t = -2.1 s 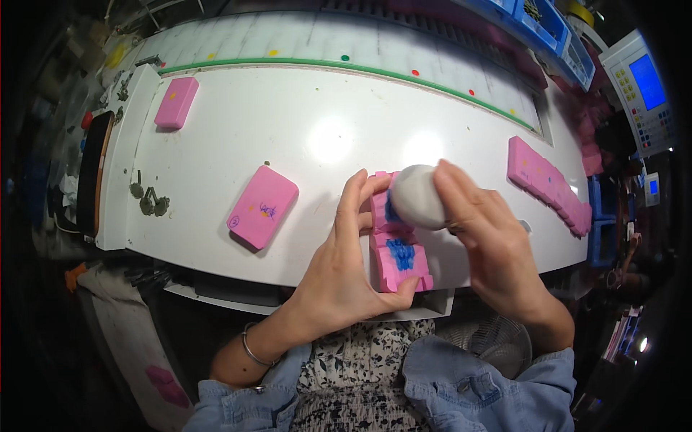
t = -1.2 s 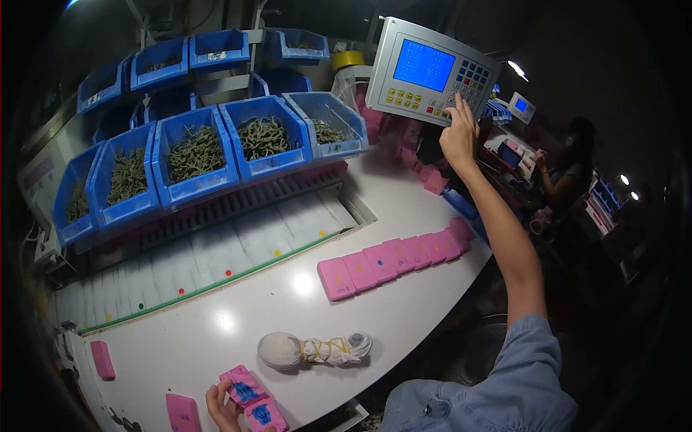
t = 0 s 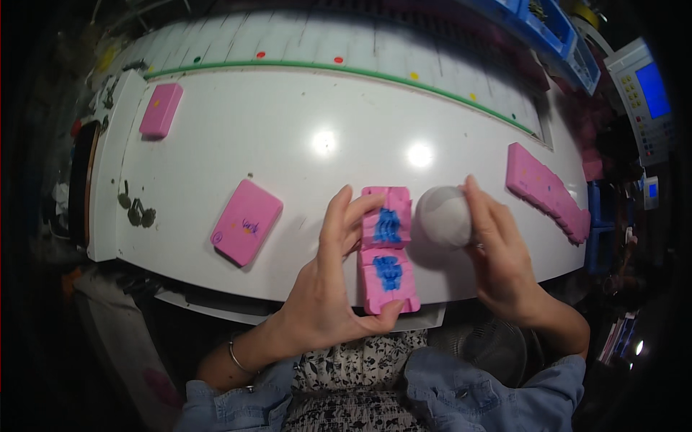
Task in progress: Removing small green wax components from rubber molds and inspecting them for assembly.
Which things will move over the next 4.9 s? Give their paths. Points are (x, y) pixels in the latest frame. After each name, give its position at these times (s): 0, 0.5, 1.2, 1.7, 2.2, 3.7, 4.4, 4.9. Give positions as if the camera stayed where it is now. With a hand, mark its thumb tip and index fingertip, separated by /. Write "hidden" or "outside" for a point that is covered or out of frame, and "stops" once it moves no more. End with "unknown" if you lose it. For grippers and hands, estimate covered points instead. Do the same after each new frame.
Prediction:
pink rubber mold with blue cavity: (387, 248) (379, 259) (379, 264) (382, 262) (384, 260) (383, 284) (380, 275) (385, 273)
white cloth powder pouch: (450, 218) (433, 225) (408, 262) (404, 259) (417, 283) (470, 256) stops
left hand: (395, 296)/(351, 185) (393, 309)/(348, 195) (393, 318)/(367, 214) unknown
right hand: (473, 249)/(466, 186) (464, 250)/(453, 181) (443, 274)/(410, 249) (447, 275)/(410, 239) (452, 294)/(439, 263) (407, 317)/(410, 302) (421, 314)/(420, 310) (423, 301)/(420, 308)

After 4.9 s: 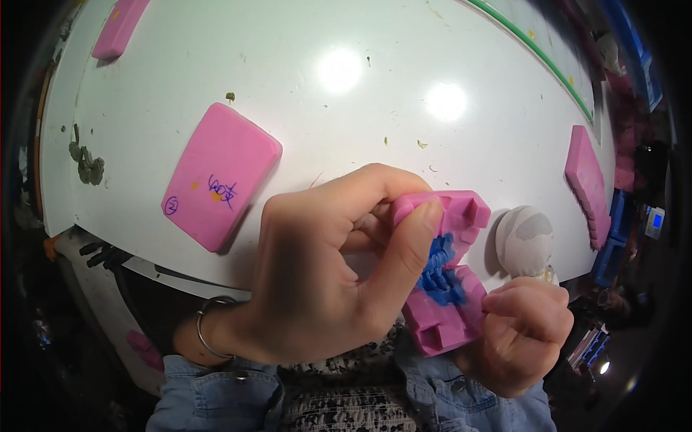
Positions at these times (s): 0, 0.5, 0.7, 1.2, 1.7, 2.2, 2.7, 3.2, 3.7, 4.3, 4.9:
pink rubber mold with blue cavity: (443, 270) (447, 278) (447, 280) (451, 279) (459, 283) (428, 267) (458, 282) (452, 283) (445, 278) (452, 300) (444, 288)
left hand: (424, 212)/(425, 207) (423, 229)/(427, 212) (423, 229)/(426, 210) (422, 238)/(426, 219) (428, 247)/(433, 221) (409, 231)/(427, 187) (422, 245)/(445, 201) (414, 247)/(433, 204) (411, 236)/(433, 203) (441, 324)/(472, 260) (437, 313)/(453, 256)
right hand: (475, 306)/(480, 326) (444, 321)/(477, 326) (435, 298)/(486, 323) (454, 318)/(484, 321) (468, 291)/(497, 300) (465, 291)/(500, 292) (471, 304)/(501, 302) (461, 310)/(493, 307) (459, 310)/(495, 307) (460, 305)/(491, 288) (456, 297)/(481, 261)

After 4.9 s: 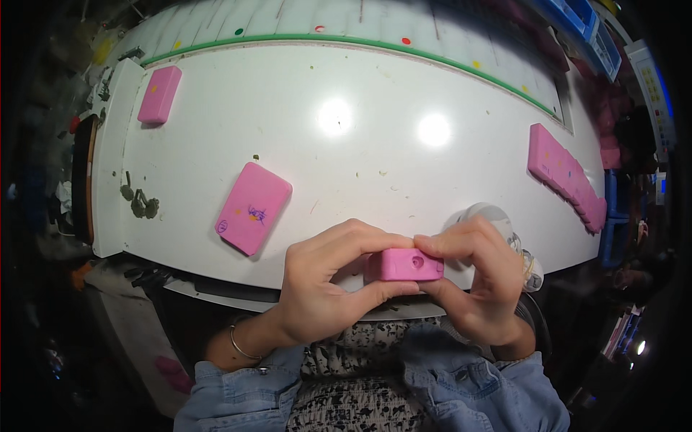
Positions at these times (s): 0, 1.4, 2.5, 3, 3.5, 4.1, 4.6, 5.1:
pink rubber mold with blue cavity: (409, 265) (154, 7) hidden hidden hidden hidden hidden hidden
pink rubber mold with handwriting: (253, 208) (253, 208) (384, 240) (364, 239) (374, 236) (372, 239) (372, 238) (359, 231)
small green wax component: hidden hidden (380, 244) (342, 238) hidden hidden (368, 249) (368, 246)
left hand: (409, 286)/(409, 240) (176, 11)/(159, 15) (367, 261)/(367, 195) (341, 245)/(325, 182) (362, 256)/(362, 195) (350, 260)/(362, 202) (355, 253)/(343, 196) (326, 239)/(334, 189)
right hand: (424, 275)/(428, 239) (338, 249)/(327, 229) (401, 245)/(383, 258) (399, 251)/(380, 272) (376, 272)/(379, 244) (378, 267)/(381, 248) (377, 266)/(383, 247) (393, 271)/(387, 247)

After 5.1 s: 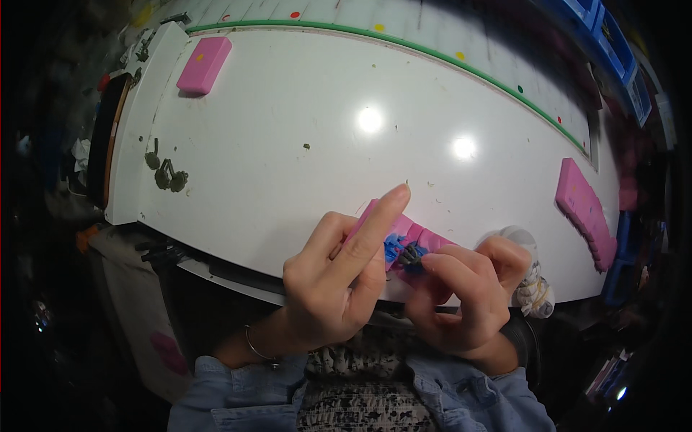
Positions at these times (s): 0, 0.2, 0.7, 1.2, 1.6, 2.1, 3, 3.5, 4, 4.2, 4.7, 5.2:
pink rubber mold with handwriting: (404, 240) (403, 240) (416, 246) (401, 238) (395, 234) (396, 238) (395, 238) (391, 238) (393, 239) (391, 238) (429, 255) (408, 261)
small green wax component: (411, 256) (410, 258) (419, 257) hidden hidden hidden hidden (447, 278) (448, 280) (446, 282) (445, 290) (474, 279)
left hand: (368, 243)/(389, 195) (361, 248)/(392, 215) (365, 240)/(396, 216) (373, 260)/(406, 238) (385, 269)/(401, 233) (381, 273)/(402, 231) (387, 268)/(403, 226) (380, 270)/(396, 232) (385, 269)/(400, 233) (384, 268)/(401, 234) (377, 263)/(402, 233) (426, 269)/(443, 239)
right hand: (427, 283)/(431, 259) (430, 285)/(434, 253) (437, 273)/(435, 250) (438, 280)/(436, 259) (439, 282)/(439, 264) (438, 289)/(438, 272) (435, 297)/(438, 275) (427, 308)/(439, 276) (434, 298)/(441, 278) (436, 298)/(441, 282) (450, 292)/(451, 287) (488, 280)/(507, 275)

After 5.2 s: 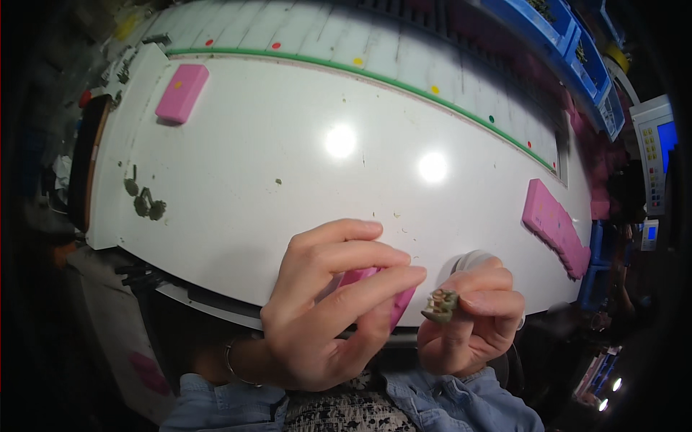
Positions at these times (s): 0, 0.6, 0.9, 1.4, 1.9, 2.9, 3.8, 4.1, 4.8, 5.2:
pink rubber mold with handwriting: (378, 289) (401, 281) stops
small green wax component: (440, 306) (438, 305) (442, 327) (450, 332) (452, 330) (442, 324) (441, 348) (436, 346) (424, 345) (418, 328)
left hand: (395, 298)/(409, 272) (430, 325)/(430, 294) (441, 339)/(443, 319) (441, 343)/(450, 324) (437, 344)/(444, 324) (430, 345)/(433, 322) (431, 351)/(431, 329) (432, 355)/(428, 333) (429, 360)/(416, 334) (411, 349)/(418, 325)
right hand: (453, 306)/(470, 301) (435, 315)/(468, 310) (442, 322)/(471, 323) (441, 328)/(460, 328) (436, 334)/(451, 324) (445, 329)/(449, 321) (439, 348)/(435, 335) (440, 351)/(426, 345) (430, 353)/(460, 322) (406, 346)/(447, 325)

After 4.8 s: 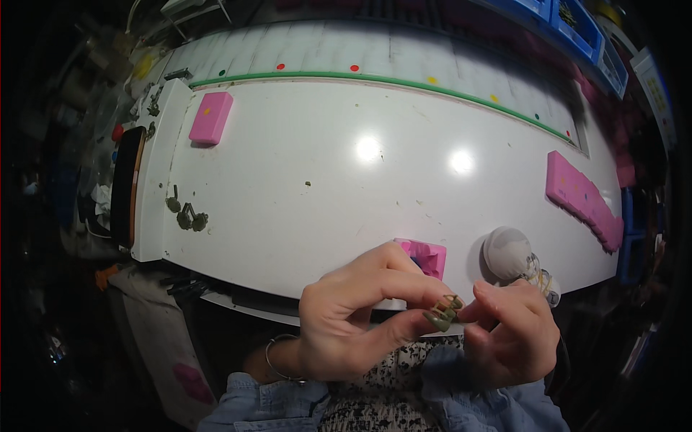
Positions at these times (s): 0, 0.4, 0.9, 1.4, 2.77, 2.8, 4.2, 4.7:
small green wax component: (444, 312) (436, 294) (440, 288) (465, 284) (473, 281) (472, 282) (475, 286) (388, 302)
left hand: (447, 323)/(436, 302) (433, 317)/(435, 292) (439, 303)/(436, 281) (456, 300)/(440, 272) (482, 301)/(458, 249) (482, 300)/(457, 250) (473, 320)/(459, 255) (368, 309)/(366, 264)
right hand: (454, 324)/(476, 287) (428, 315)/(457, 283) (438, 315)/(460, 276) (478, 302)/(477, 281) (505, 284)/(493, 310) (505, 284)/(492, 310) (500, 297)/(492, 307) (415, 331)/(418, 317)

